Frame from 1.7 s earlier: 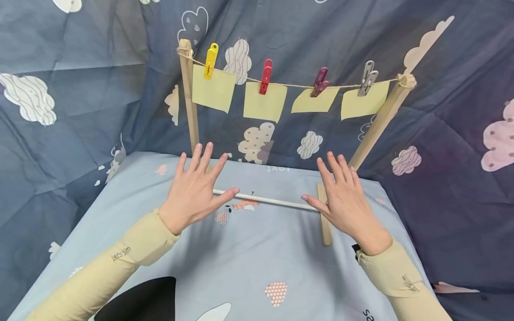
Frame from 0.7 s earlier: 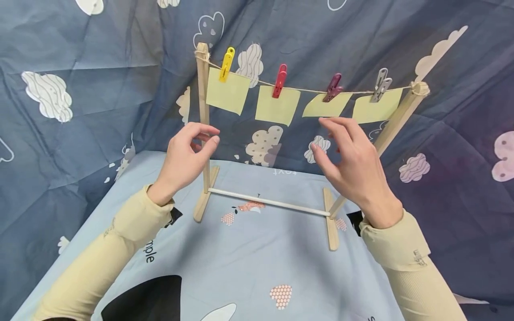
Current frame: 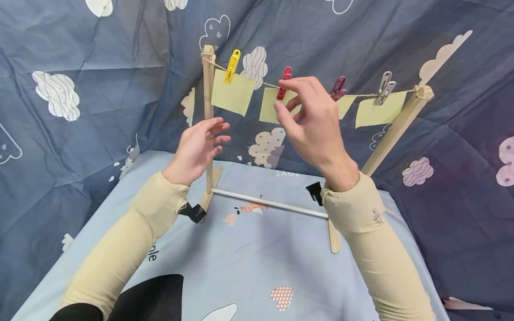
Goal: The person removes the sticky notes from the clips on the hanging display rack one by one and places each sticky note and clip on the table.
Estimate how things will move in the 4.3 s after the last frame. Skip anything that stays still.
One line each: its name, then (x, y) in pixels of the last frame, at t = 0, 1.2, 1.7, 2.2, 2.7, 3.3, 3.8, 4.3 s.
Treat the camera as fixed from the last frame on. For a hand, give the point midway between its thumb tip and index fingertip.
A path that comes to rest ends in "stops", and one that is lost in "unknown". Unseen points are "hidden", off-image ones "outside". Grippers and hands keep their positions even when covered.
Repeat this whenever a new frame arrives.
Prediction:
yellow clothespin: (232, 66) (231, 68) (231, 70) (232, 69) (230, 70) (232, 67) (234, 60) (237, 56)
left hand: (229, 120) (235, 108) stops
right hand: (287, 95) (242, 52) (238, 56) (240, 57) (239, 61) (241, 56) (243, 50) (247, 46)

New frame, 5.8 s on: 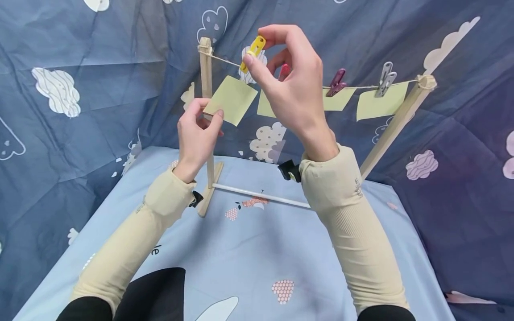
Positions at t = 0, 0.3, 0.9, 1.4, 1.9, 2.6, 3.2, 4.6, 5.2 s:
yellow clothespin: (253, 54) (266, 57) (298, 86) (319, 118) (315, 150) (309, 172) (299, 183) (268, 208) (259, 212)
yellow sticky note: (230, 100) (231, 106) (232, 119) (228, 131) (225, 143) (226, 161) (225, 173) (231, 207) (230, 209)
left hand: (228, 109) (228, 116) (228, 127) (226, 139) (225, 151) (226, 166) (227, 178) (231, 206) (229, 210)
right hand: (262, 46) (275, 52) (308, 78) (331, 105) (329, 140) (321, 164) (311, 177) (277, 206) (268, 209)

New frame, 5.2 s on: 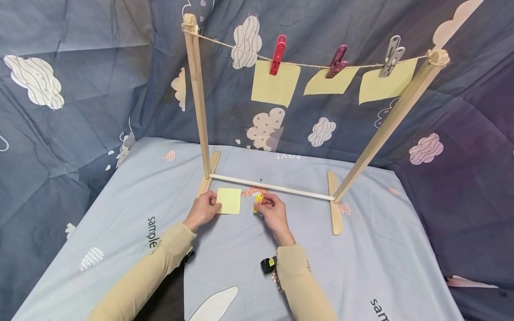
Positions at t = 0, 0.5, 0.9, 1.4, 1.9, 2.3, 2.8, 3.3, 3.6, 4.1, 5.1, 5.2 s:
right hand: (267, 200) (264, 201) (262, 204) (262, 204) (262, 204) (262, 205) (261, 205) (261, 205) (261, 206) (262, 205) (275, 198) (278, 192)

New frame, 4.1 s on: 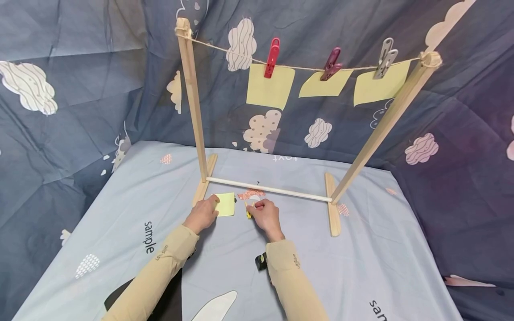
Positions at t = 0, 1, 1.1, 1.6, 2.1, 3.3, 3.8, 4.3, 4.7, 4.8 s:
left hand: (226, 207) (225, 204) (225, 200) (229, 168) (234, 135) (262, 102) (265, 103) (264, 103) stops
right hand: (260, 207) (273, 200) (275, 194) (292, 146) (299, 83) (280, 47) (282, 50) (283, 51) (287, 44) (288, 43)

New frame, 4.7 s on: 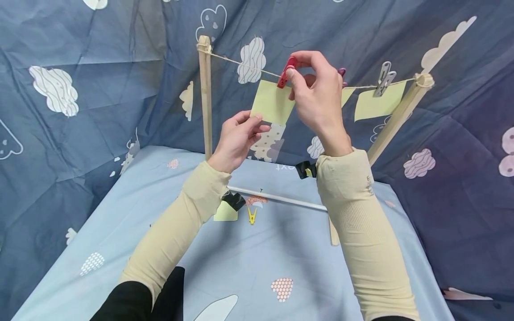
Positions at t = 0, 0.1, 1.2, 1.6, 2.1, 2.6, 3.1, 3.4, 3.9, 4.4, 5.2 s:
red clothespin: (287, 72) (288, 71) (297, 66) (300, 64) (302, 67) (304, 77) (309, 90) (309, 101) (313, 121) (316, 142) (316, 174)
yellow sticky note: (273, 103) (273, 102) (270, 106) (272, 106) (271, 108) (269, 113) (269, 121) (269, 125) (267, 132) (269, 143) (272, 163)
left hand: (270, 114) (270, 114) (267, 119) (268, 119) (270, 122) (269, 126) (269, 133) (268, 137) (267, 144) (268, 154) (270, 172)
right hand: (297, 62) (298, 62) (310, 56) (312, 56) (314, 59) (318, 70) (324, 84) (324, 95) (328, 113) (332, 135) (330, 169)

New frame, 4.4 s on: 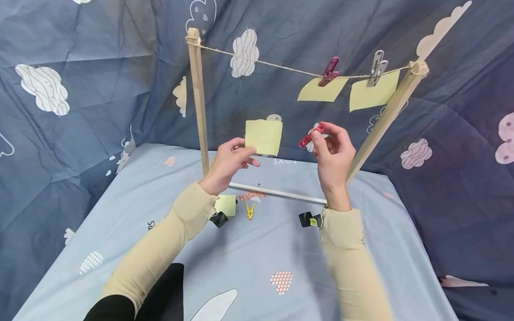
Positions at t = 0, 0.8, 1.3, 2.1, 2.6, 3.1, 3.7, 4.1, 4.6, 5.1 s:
red clothespin: (312, 136) (312, 167) (310, 180) (308, 198) (305, 206) (301, 212) (298, 216) stops
yellow sticky note: (263, 137) (268, 158) (267, 169) (272, 188) (273, 200) (274, 206) (275, 211) (273, 213) stops
left hand: (263, 149) (265, 167) (264, 177) (268, 195) (269, 204) (271, 209) (273, 209) (272, 210) (274, 218) (274, 220)
right hand: (326, 128) (326, 162) (323, 176) (320, 195) (316, 201) (312, 206) (309, 210) (307, 211) stops

